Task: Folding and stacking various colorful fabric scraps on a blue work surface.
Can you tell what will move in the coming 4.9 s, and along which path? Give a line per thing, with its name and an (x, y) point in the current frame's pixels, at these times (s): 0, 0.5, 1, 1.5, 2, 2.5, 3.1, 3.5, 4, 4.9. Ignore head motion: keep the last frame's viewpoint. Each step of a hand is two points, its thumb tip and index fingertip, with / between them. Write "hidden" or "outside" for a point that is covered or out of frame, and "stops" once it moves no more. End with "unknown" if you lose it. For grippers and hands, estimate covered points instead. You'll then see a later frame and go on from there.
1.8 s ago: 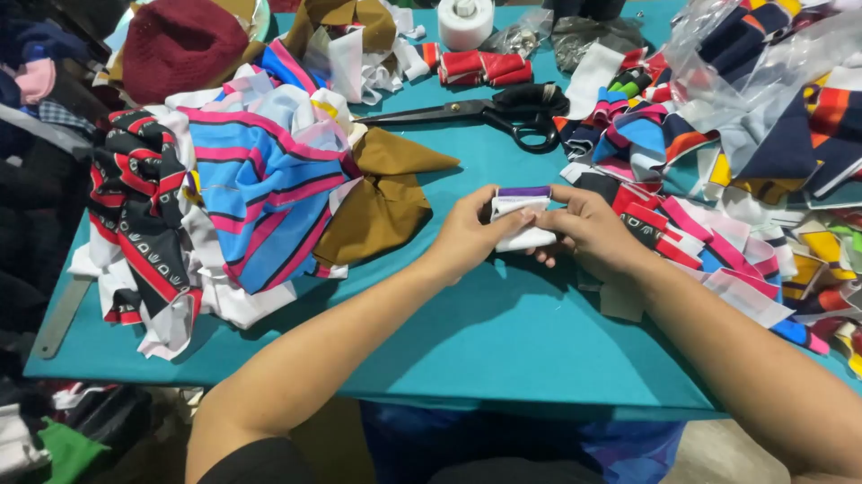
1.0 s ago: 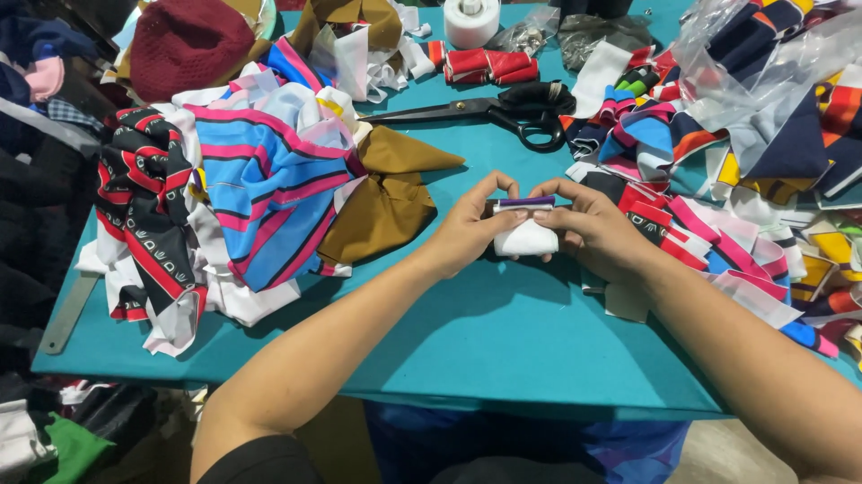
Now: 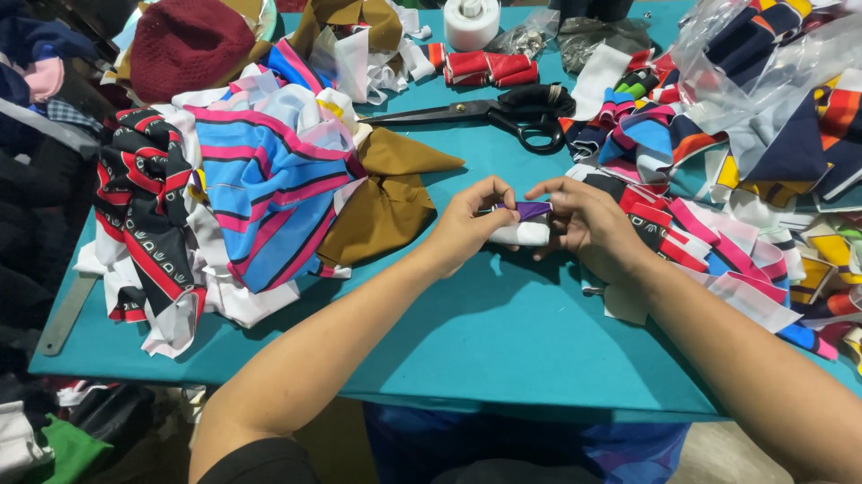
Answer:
white and purple fabric strip: (521, 223) (528, 222) (520, 218) (526, 219) (528, 212) (528, 211) (669, 185) hidden hidden hidden
blue, pink and white striped fabric scrap: (738, 269) (738, 269) (738, 269) (738, 269) (738, 269) (738, 269) (738, 269) (738, 269) (738, 269) (698, 289)
left hand: (516, 213)/(516, 208) (519, 220)/(527, 208) (514, 216)/(521, 202) (517, 217)/(515, 207) (519, 224)/(521, 210) (519, 217)/(524, 210) (536, 244)/(538, 245) (582, 240)/(578, 236) stops
right hand: (550, 196)/(527, 193) (538, 218)/(534, 203) (537, 218)/(528, 199) (540, 220)/(527, 203) (536, 212)/(535, 201) (538, 216)/(532, 205) (680, 203)/(703, 166) unknown

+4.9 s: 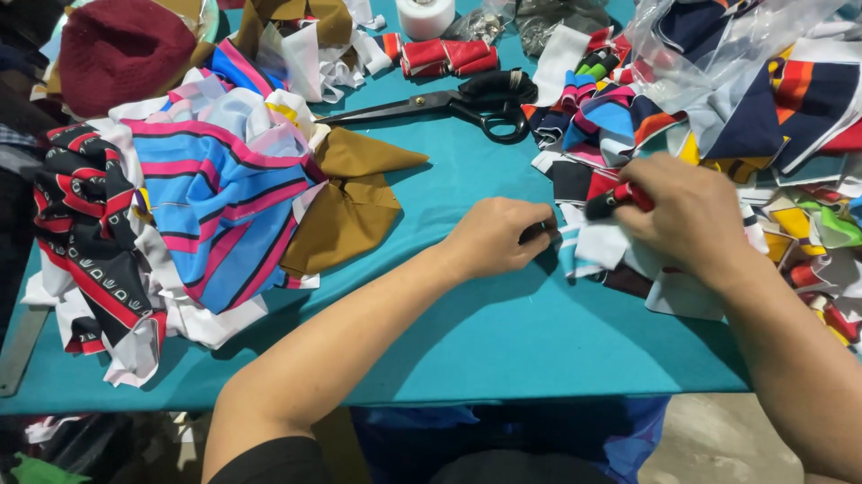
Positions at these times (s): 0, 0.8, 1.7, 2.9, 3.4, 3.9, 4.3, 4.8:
blue and pink striped strip with white backing: (603, 118) (603, 118) (603, 118) (605, 143) (579, 150) (551, 156) (563, 199) (528, 189)
black and red patterned fabric scrap: (613, 199) (564, 188) (546, 241) stops
blue, pink and white striped fabric scrap: (667, 276) (629, 294) stops
left hand: (547, 236)/(549, 235) (546, 236)/(544, 223) (539, 201)/(537, 202) (591, 169)/(598, 148) (555, 185)/(578, 131) (513, 166)/(516, 153) (514, 220)/(517, 210) (489, 197)/(482, 206)
right hand: (624, 200)/(626, 182) (596, 187)/(588, 157) (631, 151)/(627, 144) (648, 146)/(644, 145) (593, 177)/(605, 135) (604, 178)/(601, 167) (585, 195)/(568, 172) (549, 206)/(559, 170)

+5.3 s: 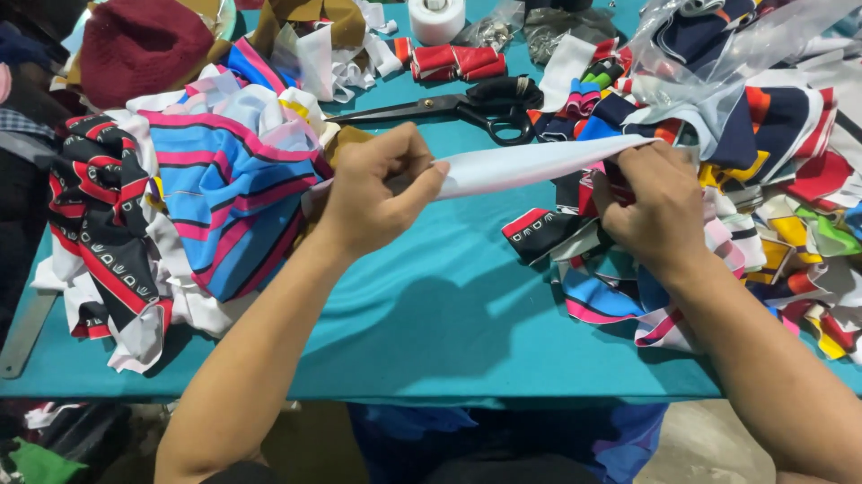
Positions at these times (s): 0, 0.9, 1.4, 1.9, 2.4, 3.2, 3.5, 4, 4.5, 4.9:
blue and pink striped strip with white backing: (519, 165) (423, 220) (493, 196) (537, 170) (465, 150) (469, 220) stops
black and red patterned fabric scrap: (541, 231) (541, 231) (541, 231) (542, 222) (557, 203) (560, 207) (560, 207) (538, 198) (530, 203) (526, 221)
blue, pink and white striped fabric scrap: (613, 296) (613, 296) (613, 296) (613, 296) (613, 296) (624, 261) (626, 280) (647, 272) stops
left hand: (446, 166)/(420, 183) (555, 236)/(552, 210) (504, 185)/(470, 212) (526, 191)/(529, 173) (441, 148)/(455, 144) (485, 219)/(475, 210) (486, 223)/(481, 204) stops
right hand: (596, 170)/(612, 167) (581, 196)/(574, 177) (630, 174)/(638, 169) (565, 207)/(564, 188) (588, 197)/(587, 172) (556, 287)/(537, 239) (606, 263)/(595, 232) (537, 202)/(527, 166) (522, 215)/(511, 177) (519, 220)/(507, 177)

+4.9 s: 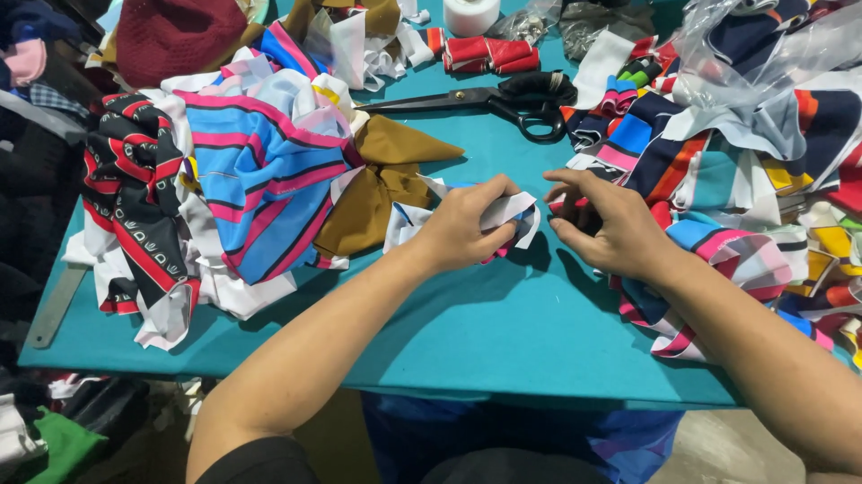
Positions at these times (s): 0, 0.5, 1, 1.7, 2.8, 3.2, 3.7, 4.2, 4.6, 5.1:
blue and pink striped strip with white backing: (509, 216) (509, 217) (511, 216) (543, 187) (579, 172) (606, 183) (565, 176) (570, 200) stops
left hand: (517, 222)/(519, 204) (519, 223)/(521, 204) (518, 221)/(520, 203) (507, 210)/(494, 202) (511, 180)/(522, 179) (557, 222)/(550, 220) (538, 111)/(557, 100) (518, 195)/(531, 176) (512, 213)/(529, 183) (508, 216)/(525, 186)
right hand: (551, 219)/(542, 175) (553, 214)/(546, 175) (538, 228)/(537, 179) (657, 169)/(634, 166) (643, 180)/(633, 163) (653, 173)/(648, 160) (580, 216)/(575, 209) (597, 213)/(588, 214) (586, 218)/(579, 219) (579, 219)/(573, 219)

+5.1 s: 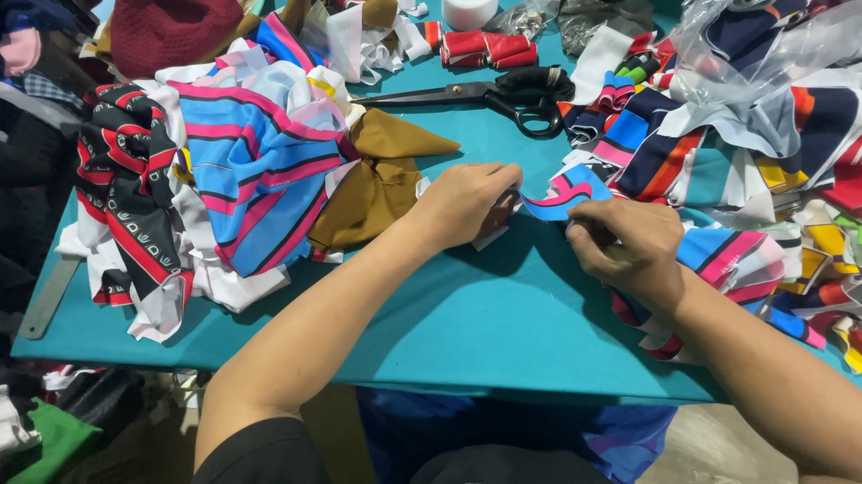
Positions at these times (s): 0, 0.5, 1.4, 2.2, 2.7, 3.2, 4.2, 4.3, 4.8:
blue and pink striped strip with white backing: (563, 196) (550, 178) (571, 174) (560, 174) (518, 124) (532, 224) (517, 230) (506, 229) (523, 238)
left hand: (502, 212)/(519, 182) (499, 158)/(502, 149) (536, 155)/(552, 146) (551, 116)/(560, 134) (432, 50)/(455, 55) (544, 234)/(555, 163) (474, 214)/(472, 218) (459, 204)/(461, 210) (539, 233)/(538, 223)
right hand: (572, 214)/(565, 215) (591, 205)/(579, 206) (604, 193)/(606, 192) (557, 214)/(556, 218) (597, 199)/(598, 202) (550, 239)/(557, 251) (546, 260)/(552, 257) (551, 258)/(550, 255) (542, 255)/(538, 242)

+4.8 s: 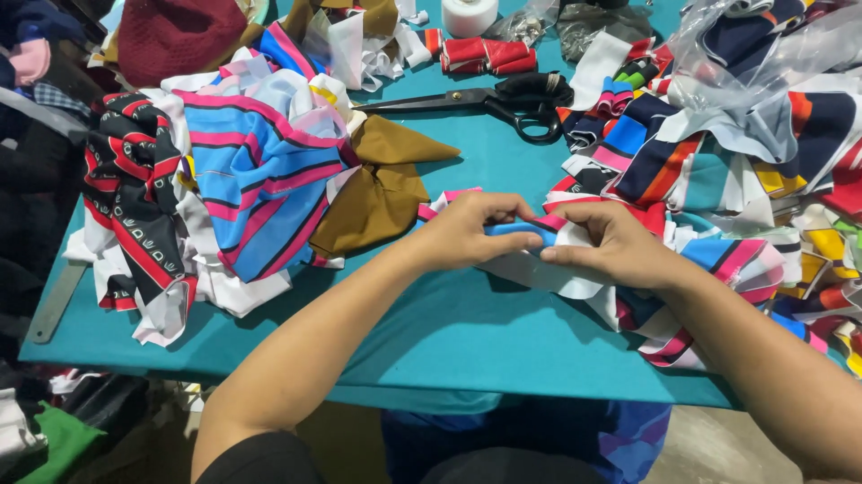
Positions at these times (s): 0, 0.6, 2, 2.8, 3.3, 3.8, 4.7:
blue and pink striped strip with white backing: (523, 242) (521, 240) (530, 220) (535, 244) (535, 235) (518, 215) (528, 218)
left hand: (538, 237)/(538, 227) (521, 254)/(532, 239) (521, 214)/(516, 222) (541, 244)/(557, 235) (539, 236)/(546, 203) (512, 198)/(517, 198) (526, 212)/(531, 214)
right hand: (542, 259)/(538, 247) (537, 250)/(531, 237) (559, 195)/(555, 190) (547, 225)/(535, 199) (543, 246)/(538, 182) (548, 214)/(545, 209) (549, 213)/(548, 201)

